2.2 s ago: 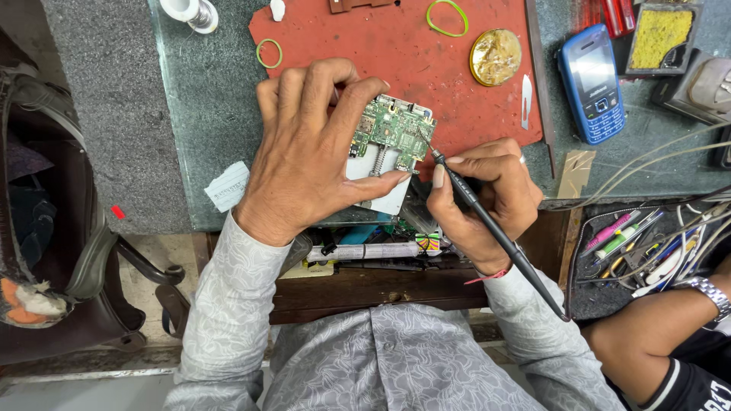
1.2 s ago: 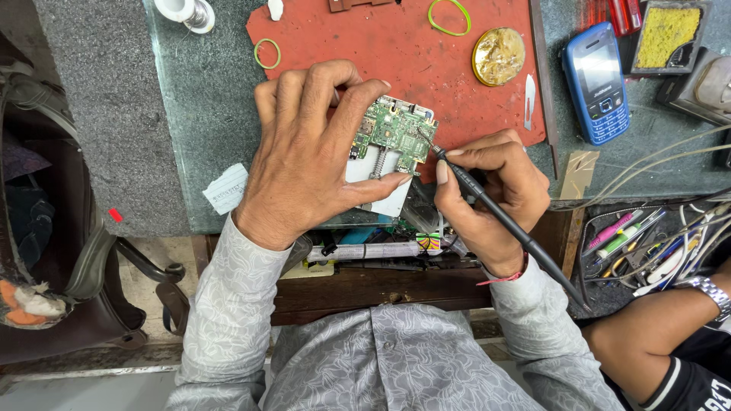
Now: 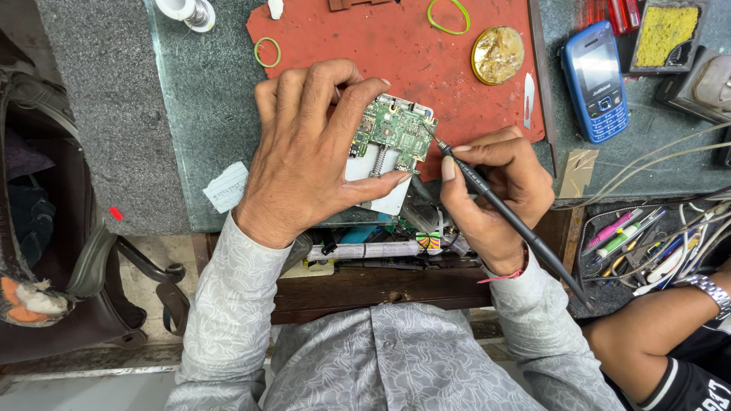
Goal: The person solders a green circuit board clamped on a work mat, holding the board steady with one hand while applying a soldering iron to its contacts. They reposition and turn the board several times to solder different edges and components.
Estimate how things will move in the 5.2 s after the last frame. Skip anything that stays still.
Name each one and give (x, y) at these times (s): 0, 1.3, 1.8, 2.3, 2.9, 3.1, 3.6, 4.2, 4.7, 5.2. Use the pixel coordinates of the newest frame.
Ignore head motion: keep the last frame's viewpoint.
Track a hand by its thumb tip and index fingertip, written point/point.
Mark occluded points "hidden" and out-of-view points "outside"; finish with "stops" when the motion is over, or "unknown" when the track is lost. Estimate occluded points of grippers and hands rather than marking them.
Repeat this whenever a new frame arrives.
green circuit board in metal clamp: (393, 131) (395, 130) (396, 128) (397, 120) stops
black soldering iron: (499, 205) (503, 211) (500, 213) (494, 216) (489, 215) (484, 214) (487, 218) stops
left hand: (401, 183)/(377, 86) (385, 178)/(388, 77) (400, 189)/(390, 74) (392, 173)/(383, 72) (389, 174)/(396, 73) (388, 171)/(397, 73) (384, 169)/(403, 71) (380, 172)/(402, 77) stops
right hand: (450, 161)/(469, 155) (446, 173)/(453, 164) (438, 173)/(448, 161) (436, 173)/(445, 164) (431, 172)/(443, 162) (431, 174)/(443, 162) (427, 173)/(438, 165) stops

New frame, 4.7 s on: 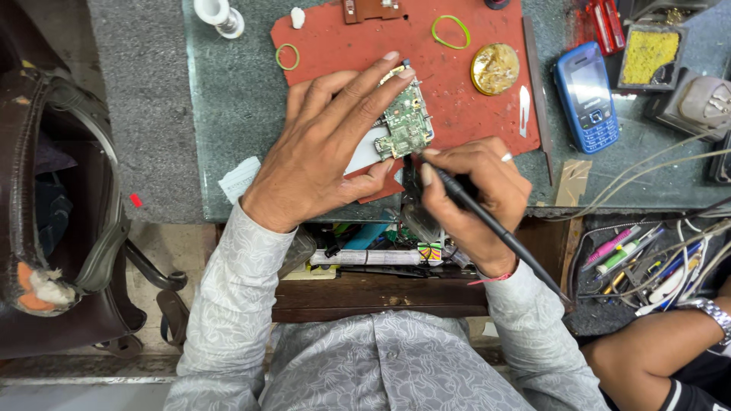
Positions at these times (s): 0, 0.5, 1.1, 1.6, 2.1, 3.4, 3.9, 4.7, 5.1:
green circuit board in metal clamp: (402, 119) (404, 119) (403, 121) (399, 116) (402, 113) (395, 119) (399, 133) (402, 125) (403, 124)
black soldering iron: (480, 212) (479, 215) (483, 214) (578, 167) (543, 159) (545, 150) (551, 183) (488, 208) (489, 208)
left hand: (384, 168)/(404, 74) (384, 170)/(403, 76) (382, 169)/(399, 77) (400, 166)/(383, 61) (401, 164)/(379, 68) (397, 164)/(368, 74) (391, 178)/(382, 87) (393, 177)/(389, 77) (394, 177)/(389, 76)
right hand: (426, 169)/(435, 158) (425, 169)/(434, 159) (432, 168)/(441, 162) (551, 99)/(550, 96) (504, 114)/(509, 99) (512, 107)/(512, 109) (519, 132)/(518, 130) (436, 175)/(441, 160) (435, 176)/(440, 162)

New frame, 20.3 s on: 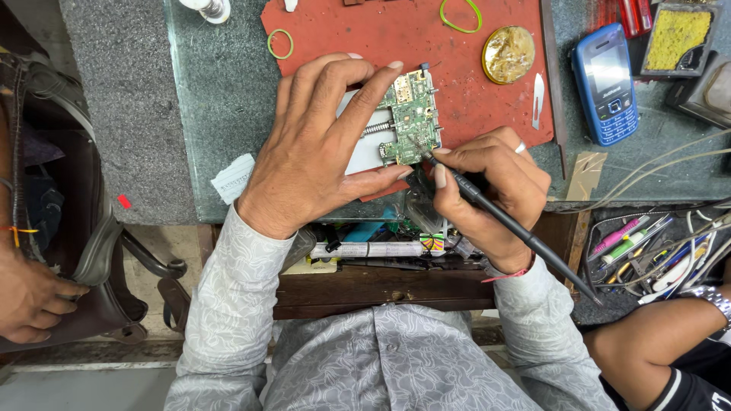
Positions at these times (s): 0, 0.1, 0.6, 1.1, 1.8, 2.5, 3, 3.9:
green circuit board in metal clamp: (409, 119) (410, 119) (410, 119) (402, 128) (397, 144) (414, 111) stops
black soldering iron: (492, 208) (493, 207) (504, 211) (500, 205) (617, 125) (563, 162) (529, 162) (563, 145)
left hand: (400, 174)/(395, 64) (401, 174)/(395, 64) (400, 175)/(395, 66) (403, 175)/(386, 68) (406, 177)/(407, 90) (441, 83)/(439, 64) (431, 75)/(428, 55) (438, 69)/(426, 50)
right hand: (438, 166)/(447, 156) (441, 166)/(449, 155) (451, 167)/(462, 160) (465, 159)/(471, 144) (572, 67)/(563, 75) (523, 103)/(532, 91) (503, 108)/(511, 90) (529, 90)/(531, 97)

